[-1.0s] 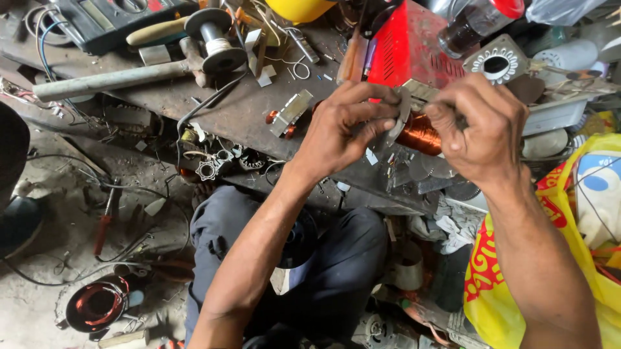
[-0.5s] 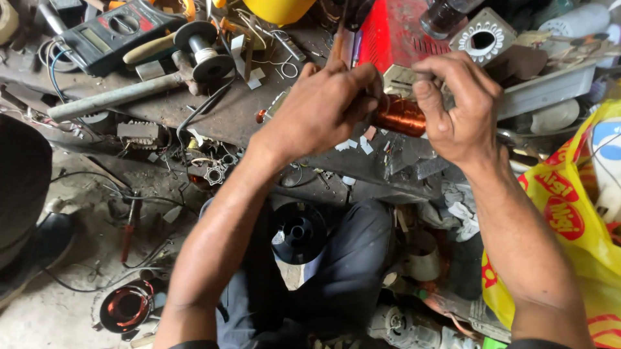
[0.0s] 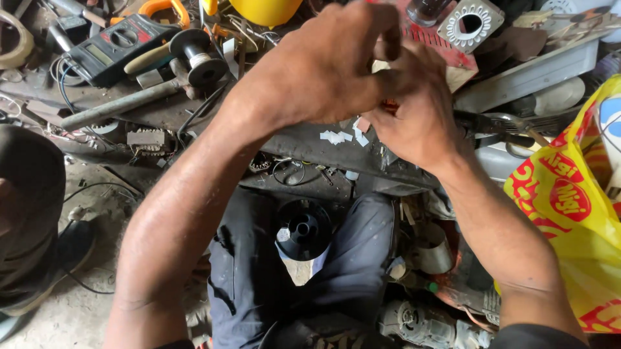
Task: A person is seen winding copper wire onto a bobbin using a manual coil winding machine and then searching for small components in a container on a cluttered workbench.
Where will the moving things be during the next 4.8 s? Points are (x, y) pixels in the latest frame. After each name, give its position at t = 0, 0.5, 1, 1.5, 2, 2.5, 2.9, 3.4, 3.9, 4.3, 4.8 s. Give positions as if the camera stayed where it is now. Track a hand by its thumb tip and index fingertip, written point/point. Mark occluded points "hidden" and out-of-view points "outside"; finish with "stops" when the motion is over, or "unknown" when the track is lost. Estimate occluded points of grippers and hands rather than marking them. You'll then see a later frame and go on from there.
copper wire bobbin: (389, 105) (393, 111) (390, 114) (394, 114) (389, 117) (376, 115) (383, 117) (390, 116) stops
dark slotted metal disc: hidden hidden hidden hidden hidden (344, 104) (350, 96) (357, 97) (362, 104) (356, 109) (361, 104)
hand-crank coil winding machine: (440, 152) (440, 152) (440, 152) (440, 152) (440, 152) (437, 149) (446, 151) (464, 143) (475, 131) (464, 128) (446, 139)
left hand: (405, 81)/(389, 58) (369, 110)/(379, 74) (374, 100)/(385, 93) (376, 102)/(380, 91) (372, 99)/(374, 75) (336, 106)/(339, 101) (339, 106)/(345, 96) (344, 100)/(345, 86) (336, 102)/(355, 79) (322, 103)/(326, 95) (389, 131)/(361, 78)
right hand: (354, 101)/(354, 88) (402, 77)/(395, 64) (405, 99)/(399, 98) (433, 53)/(436, 31) (424, 151)/(448, 143) (530, 131)/(517, 137) (518, 167)/(513, 150) (530, 164)/(519, 179) (481, 158)/(472, 160) (521, 161)/(510, 168) (455, 147)/(482, 121)

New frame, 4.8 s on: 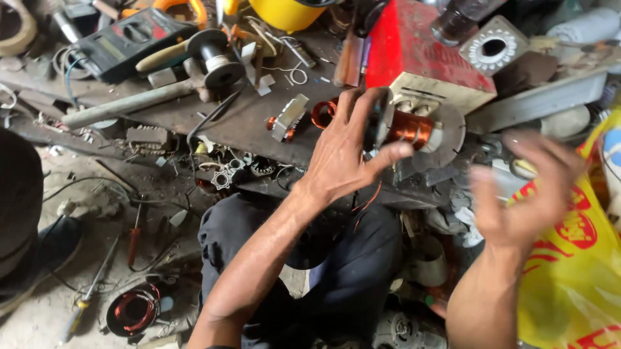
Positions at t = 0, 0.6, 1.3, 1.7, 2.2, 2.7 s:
copper wire bobbin: (411, 129) (347, 23) (437, 33) (437, 33) hidden hidden
dark slotted metal disc: (381, 118) (139, 78) (276, 40) hidden hidden hidden
left hand: (412, 150)/(384, 91) (116, 91)/(117, 69) (294, 35)/(297, 25) (325, 48)/(324, 41) (305, 102)/(316, 70) (220, 310)/(220, 306)
right hand: (477, 170)/(509, 146) (331, 67)/outside unknown

